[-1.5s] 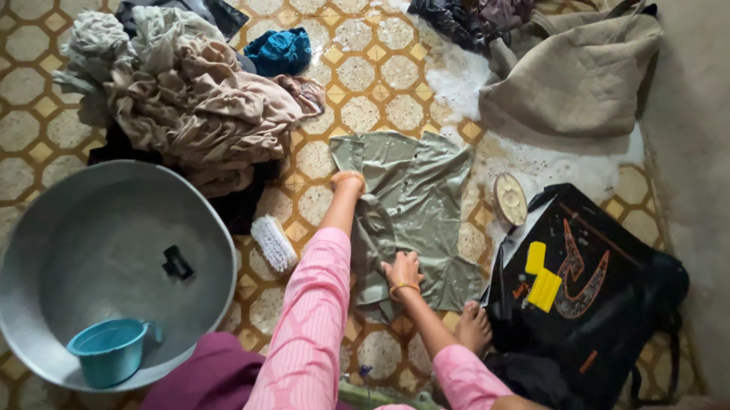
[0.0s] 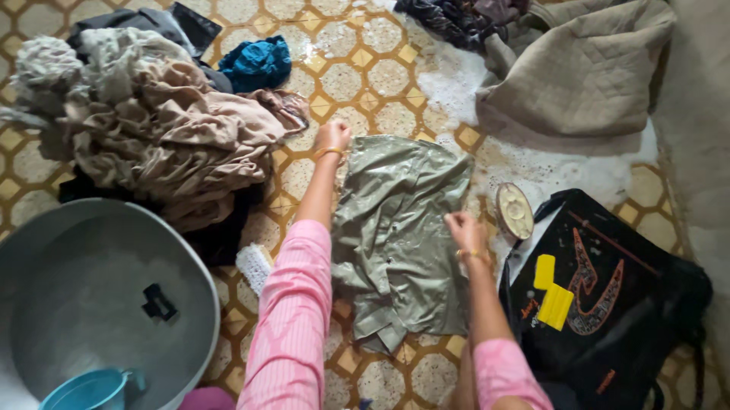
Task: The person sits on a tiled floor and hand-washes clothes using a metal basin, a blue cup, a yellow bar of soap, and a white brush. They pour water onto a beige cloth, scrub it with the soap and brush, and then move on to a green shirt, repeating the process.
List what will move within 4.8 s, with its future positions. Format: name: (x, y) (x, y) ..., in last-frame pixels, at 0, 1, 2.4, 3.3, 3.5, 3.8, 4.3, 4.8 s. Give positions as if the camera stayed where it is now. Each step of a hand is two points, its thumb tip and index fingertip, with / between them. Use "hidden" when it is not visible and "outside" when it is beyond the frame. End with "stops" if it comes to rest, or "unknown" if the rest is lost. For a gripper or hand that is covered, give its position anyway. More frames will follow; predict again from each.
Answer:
green button-up shirt: (399, 233) (404, 169) (388, 198) (396, 204) (405, 214) (398, 213) stops
small yellow soap bar: (544, 271) (544, 271) (544, 271) (544, 271) (544, 271) (544, 271) (548, 273) (510, 241)
left hand: (350, 130)/(348, 130) (378, 212)/(365, 185) (384, 284)/(378, 272) (374, 291)/(376, 284) (392, 297)/(383, 290) (405, 313)/(409, 278) (407, 294)/(411, 277) (408, 305)/(426, 288)
right hand: (444, 216)/(452, 216) (405, 232)/(415, 210) (392, 297)/(403, 276) (411, 304)/(410, 293) (405, 307)/(411, 304) (465, 264)/(469, 264) (543, 275)/(568, 273) (506, 247)/(508, 249)

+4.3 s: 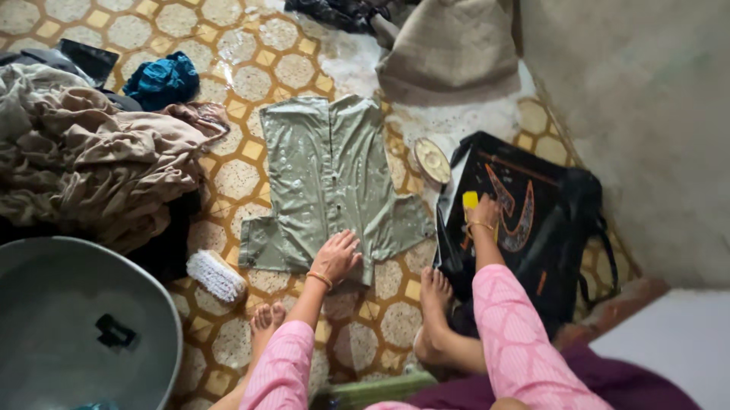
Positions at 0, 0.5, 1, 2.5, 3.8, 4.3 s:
green button-up shirt: (331, 188) (326, 186) (314, 192) (328, 181) (332, 203) (330, 195)
small yellow soap bar: (470, 202) (429, 183) (342, 211) (286, 217) (496, 220) (496, 220)
left hand: (356, 257)/(356, 241) (359, 265)/(369, 245) (355, 276)/(363, 253) (358, 277)/(364, 253) (355, 273)/(340, 245) (351, 259)/(338, 232)
right hand: (464, 204)/(483, 195) (426, 188)/(428, 189) (333, 168)/(338, 141) (289, 231)/(273, 206) (415, 217)/(439, 201) (338, 245)/(343, 218)

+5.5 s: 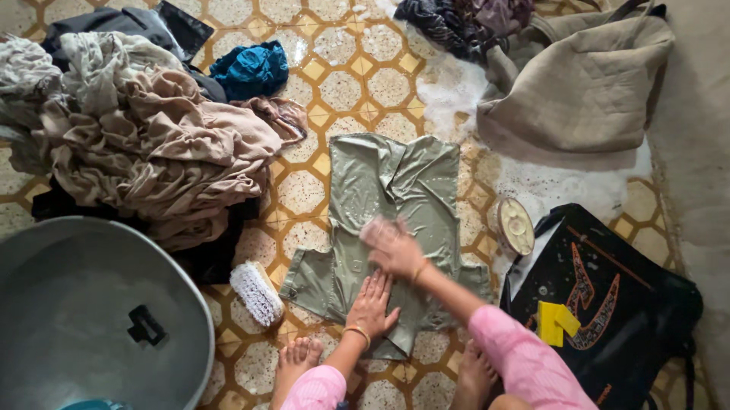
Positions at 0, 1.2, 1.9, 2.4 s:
green button-up shirt: (391, 239) (385, 275) (390, 291) (389, 302)
left hand: (398, 307)/(387, 275) (397, 305)/(388, 273) (400, 281)/(399, 264) (377, 273)/(359, 253)
right hand: (371, 251)/(365, 225) (389, 254)/(399, 248) (391, 291)/(401, 269) (404, 293)/(414, 273)

